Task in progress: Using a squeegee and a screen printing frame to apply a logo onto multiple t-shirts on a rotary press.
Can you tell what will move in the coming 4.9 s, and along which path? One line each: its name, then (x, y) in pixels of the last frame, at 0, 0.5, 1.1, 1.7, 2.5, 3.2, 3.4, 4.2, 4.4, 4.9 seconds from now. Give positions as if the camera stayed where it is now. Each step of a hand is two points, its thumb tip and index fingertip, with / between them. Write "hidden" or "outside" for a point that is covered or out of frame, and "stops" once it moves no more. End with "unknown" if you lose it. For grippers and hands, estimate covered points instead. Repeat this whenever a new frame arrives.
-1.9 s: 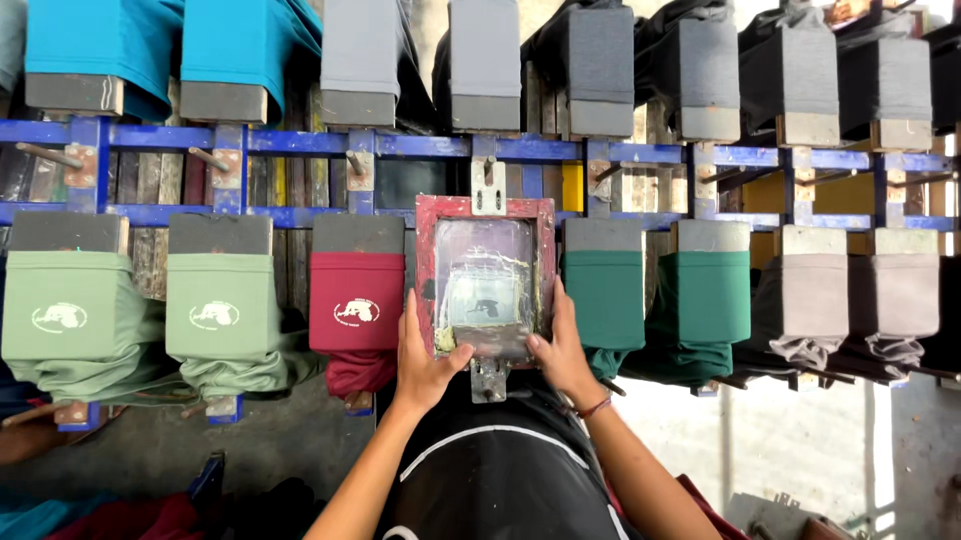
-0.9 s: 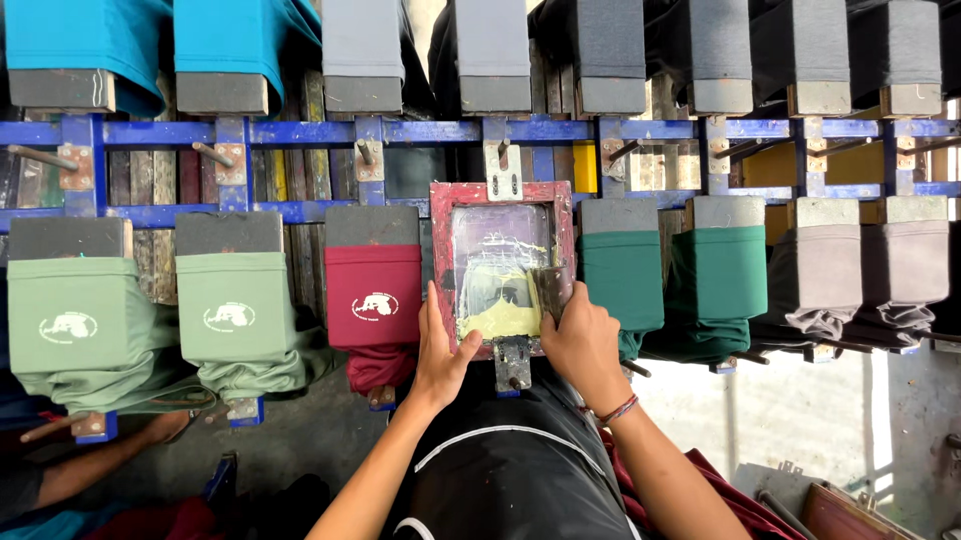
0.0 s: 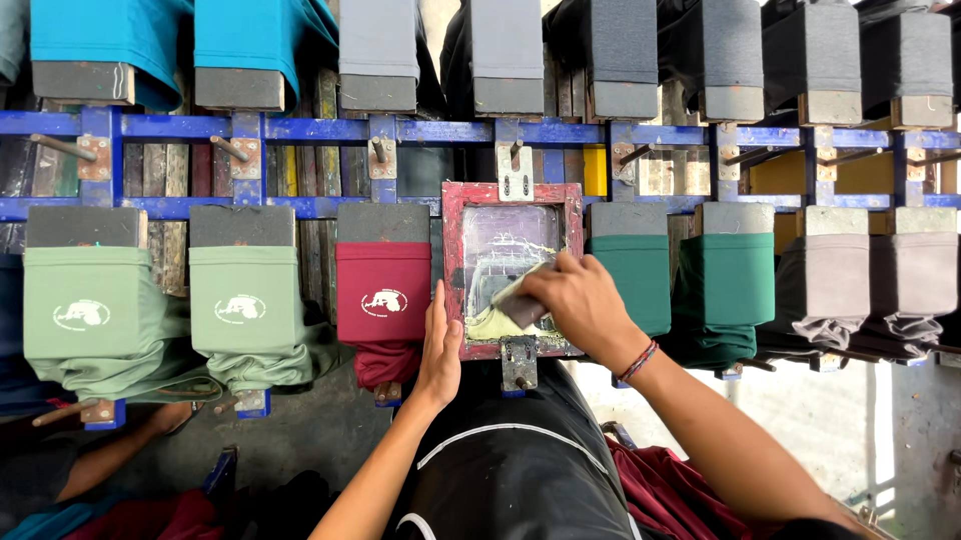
red screen printing frame: (514, 270) (512, 268) (514, 268) (650, 275) (654, 264) (653, 264) (666, 264) (795, 259) stops
small dark squeegee: (527, 299) (513, 279) (524, 332) (659, 329) (666, 324) (669, 324) (680, 323) (810, 315) (809, 317) (814, 311)
left hand: (457, 320)/(438, 278) (479, 325)/(440, 279) unknown
right hand: (532, 295)/(524, 300) (537, 291)/(516, 288) (549, 351)/(591, 273) (705, 314)/(705, 274) (662, 343)/(674, 300) (674, 362)/(706, 274) (710, 341)/(727, 267) (837, 317)/(836, 256) (840, 320)/(831, 258) (821, 332)/(842, 255)

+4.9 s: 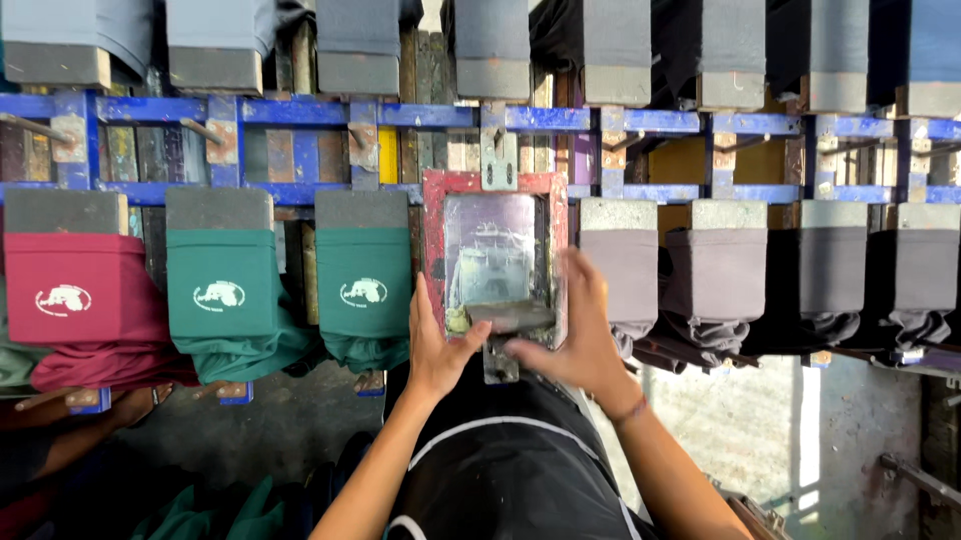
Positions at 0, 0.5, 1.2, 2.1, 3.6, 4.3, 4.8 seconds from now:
red screen printing frame: (494, 258) (493, 261) (607, 274) (646, 254) (781, 247) (796, 260) (789, 258)
small dark squeegee: (508, 316) (502, 326) (613, 334) (649, 313) (804, 303) (771, 279) (813, 314)
left hand: (489, 328)/(416, 269) (488, 338)/(417, 270) (607, 336)/(516, 271) (652, 323)/(563, 269) (810, 298)/(707, 265) (811, 319)/(700, 268) (815, 320)/(696, 264)
right hand: (505, 341)/(551, 253) (511, 327)/(502, 322) (656, 324)/(672, 274) (649, 337)/(649, 297) (831, 289)/(822, 246) (788, 293)/(772, 294) (817, 343)/(835, 257)

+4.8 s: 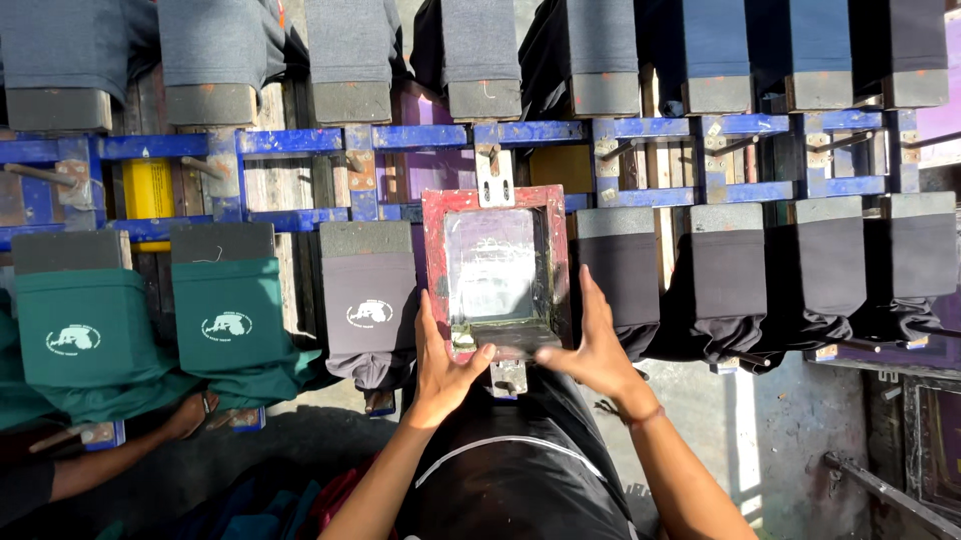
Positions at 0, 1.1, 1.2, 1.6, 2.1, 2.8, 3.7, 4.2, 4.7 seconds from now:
red screen printing frame: (497, 274) (648, 262) (646, 262) (654, 258) (652, 262) (772, 251) (786, 254) (785, 252) (885, 259)
small dark squeegee: (512, 336) (668, 326) (666, 326) (648, 300) (653, 323) (772, 297) (751, 277) (789, 310) (887, 313)
left hand: (492, 345)/(415, 286) (659, 324)/(571, 280) (653, 322)/(566, 276) (655, 324)/(566, 273) (666, 334)/(560, 271) (814, 294)/(700, 259) (806, 320)/(694, 267) (814, 323)/(694, 267) (960, 299)/(807, 259)
right hand: (523, 367)/(566, 269) (695, 315)/(706, 257) (690, 313)/(700, 256) (664, 307)/(648, 306) (670, 354)/(683, 278) (820, 281)/(811, 249) (781, 290)/(768, 287) (817, 338)/(830, 250) (932, 292)/(911, 257)

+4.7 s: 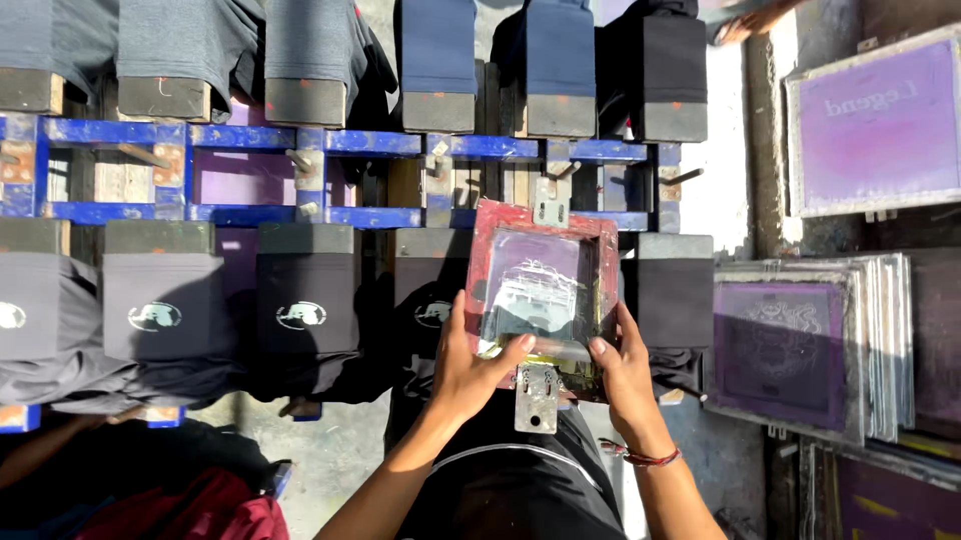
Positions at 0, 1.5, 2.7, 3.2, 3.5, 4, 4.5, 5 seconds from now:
red screen printing frame: (539, 300) (576, 280) (725, 288) (713, 282) (711, 286) (715, 279) (698, 283) (703, 285)
small dark squeegee: (548, 360) (577, 343) (736, 345) (727, 339) (731, 341) (708, 337) (710, 300) (726, 345)
left hand: (529, 350)/(456, 293) (582, 354)/(494, 287) (755, 343)/(645, 293) (746, 347)/(637, 289) (750, 346)/(635, 292) (726, 337)/(626, 290) (700, 355)/(621, 299) (713, 361)/(622, 298)
right hand: (593, 340)/(617, 301) (600, 353)/(579, 342) (759, 342)/(771, 282) (755, 345)/(763, 281) (759, 347)/(759, 284) (729, 348)/(713, 320) (737, 314)/(706, 305) (745, 379)/(765, 291)

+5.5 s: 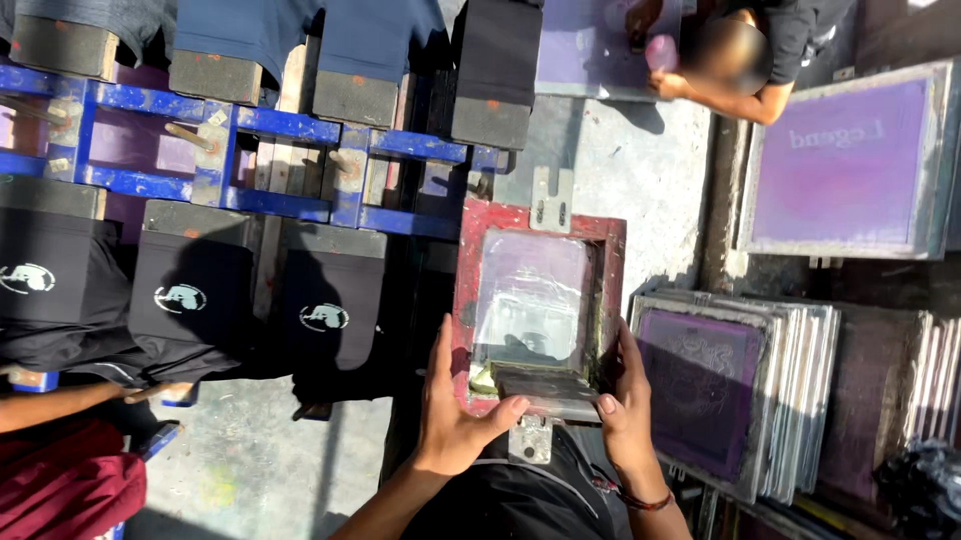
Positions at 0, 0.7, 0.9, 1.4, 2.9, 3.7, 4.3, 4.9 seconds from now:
red screen printing frame: (539, 315) (607, 155) (563, 47) outside (517, 27) (527, 8) outside outside
small dark squeegee: (544, 393) (663, 207) (625, 86) outside outside outside outside outside
left hand: (518, 400)/(443, 316) (650, 232)/(529, 224) (618, 108)/(501, 131) outside/(462, 60) outside/(593, 35) outside/(591, 39) outside/(592, 11) outside/(443, 3)
right hand: (600, 392)/(619, 317) (717, 170)/(669, 109) (677, 43)/outside outside outside/(424, 32) outside outside outside/(266, 4)

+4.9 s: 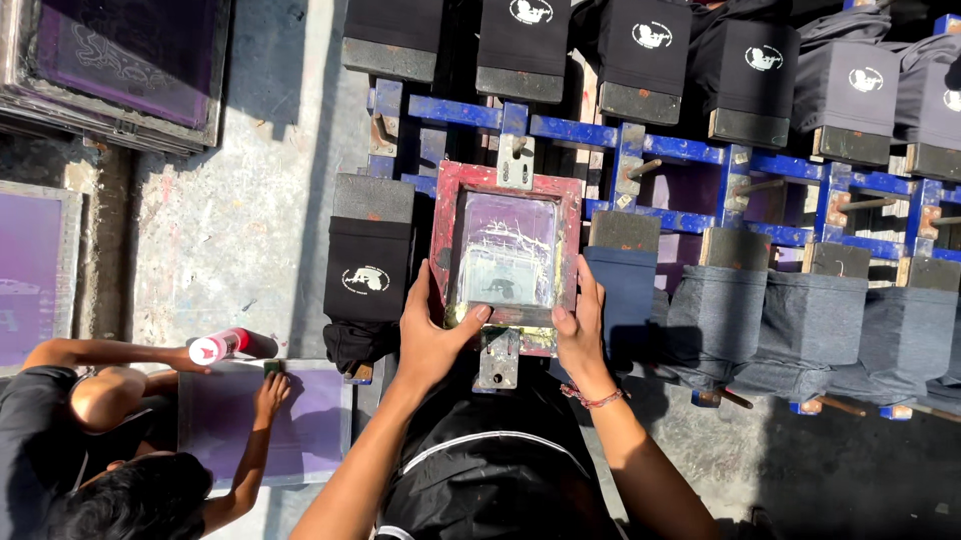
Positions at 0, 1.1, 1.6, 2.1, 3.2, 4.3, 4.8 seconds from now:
red screen printing frame: (505, 258) (500, 258) (513, 257) (652, 281) (649, 280) (782, 300) (787, 295)
small dark squeegee: (510, 318) (502, 328) (513, 324) (661, 335) (646, 343) (786, 359) (761, 334)
left hand: (490, 314)/(424, 266) (487, 339)/(425, 260) (503, 341)/(430, 259) (668, 328)/(573, 272) (650, 356)/(569, 276) (791, 362)/(704, 298) (795, 354)/(700, 293)
right hand: (553, 311)/(582, 263) (513, 333)/(500, 321) (549, 342)/(589, 266) (704, 322)/(715, 280) (651, 371)/(653, 326) (834, 360)/(823, 304) (773, 346)/(768, 340)

